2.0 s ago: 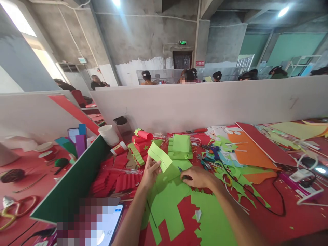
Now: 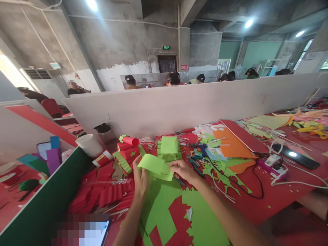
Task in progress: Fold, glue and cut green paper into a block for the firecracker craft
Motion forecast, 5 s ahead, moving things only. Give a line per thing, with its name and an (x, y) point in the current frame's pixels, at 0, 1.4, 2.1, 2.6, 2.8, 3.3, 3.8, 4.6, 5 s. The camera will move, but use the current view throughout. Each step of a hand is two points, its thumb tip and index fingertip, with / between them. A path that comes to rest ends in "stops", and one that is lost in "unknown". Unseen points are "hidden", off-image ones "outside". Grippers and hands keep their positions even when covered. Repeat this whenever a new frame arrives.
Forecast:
green paper strip with drawn line: (156, 167) (139, 162) (137, 162) (136, 162) (136, 163) (136, 162) (136, 162) (138, 159) (142, 158)
scissors with orange and yellow handles: hidden hidden hidden hidden (198, 168) (198, 169) (195, 150) (191, 160) (188, 166)
left hand: (147, 163)/(142, 156) (165, 170)/(164, 161) (165, 170)/(163, 161) (164, 170)/(163, 161) (165, 170)/(163, 161) (164, 170)/(163, 161) (163, 169)/(162, 160) (164, 164)/(162, 154) (166, 161)/(163, 150)
right hand: (170, 169)/(167, 168) (183, 158)/(185, 157) (198, 167)/(196, 166) (207, 174)/(202, 170) (204, 173)/(199, 166) (198, 166)/(198, 169) (194, 152)/(195, 153) unknown

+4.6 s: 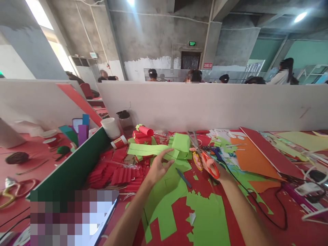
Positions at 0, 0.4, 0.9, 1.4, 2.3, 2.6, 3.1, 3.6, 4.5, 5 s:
green paper strip with drawn line: (151, 150) (154, 149) (158, 152) (158, 152) (159, 153) (160, 153) (159, 153) (161, 153) (162, 151) (162, 151)
scissors with orange and yellow handles: (203, 163) (199, 169) (194, 171) stops
left hand: (175, 160)/(173, 149) (177, 157)/(176, 146) (180, 164)/(179, 150) (180, 164)/(179, 150) (181, 165)/(179, 152) (181, 165)/(179, 151) (181, 165)/(179, 152) (180, 165)/(178, 150) (177, 163)/(177, 151) (177, 163)/(177, 150)

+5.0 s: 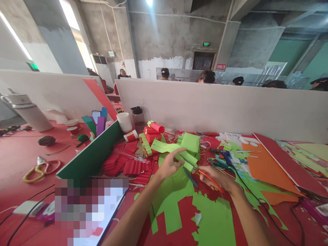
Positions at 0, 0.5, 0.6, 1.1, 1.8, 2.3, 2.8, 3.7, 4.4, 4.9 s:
green paper strip with drawn line: (172, 148) (172, 148) (172, 148) (174, 149) (176, 150) (176, 149) (177, 150) (180, 153) (180, 153) (183, 155)
right hand: (196, 178)/(194, 176) (196, 177)/(193, 175) (196, 177)/(194, 175) (198, 179)/(199, 179) (197, 179)/(203, 180) (197, 178)/(202, 180) unknown

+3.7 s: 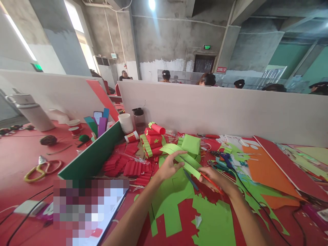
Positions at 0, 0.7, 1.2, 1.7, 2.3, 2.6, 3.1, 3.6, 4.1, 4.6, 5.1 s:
green paper strip with drawn line: (181, 154) (180, 155) (184, 157) (184, 157) (181, 157) (181, 157) (182, 157) (184, 158) (184, 157) (184, 159) (186, 162)

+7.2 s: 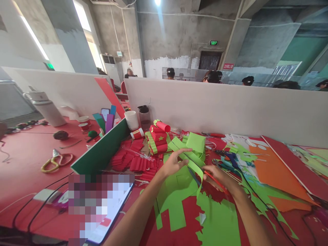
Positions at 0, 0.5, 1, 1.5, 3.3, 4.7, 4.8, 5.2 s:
green paper strip with drawn line: (191, 161) (191, 160) (191, 162) (193, 163) (198, 170) stops
left hand: (191, 162)/(193, 152) (188, 159)/(192, 152) (186, 158)/(189, 152) (190, 162)/(192, 154) (188, 161)/(191, 152) (184, 157)/(186, 151) (184, 157)/(187, 152) (187, 159)/(189, 153)

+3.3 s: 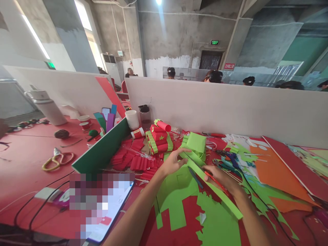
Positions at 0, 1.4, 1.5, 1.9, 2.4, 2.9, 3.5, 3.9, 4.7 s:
left hand: (189, 160)/(191, 152) (185, 157)/(187, 151) (185, 157)/(187, 152) (188, 159)/(190, 153) (187, 159)/(189, 152) (188, 161)/(192, 153) (189, 163)/(192, 153) (190, 167)/(192, 156) (189, 167)/(193, 155)

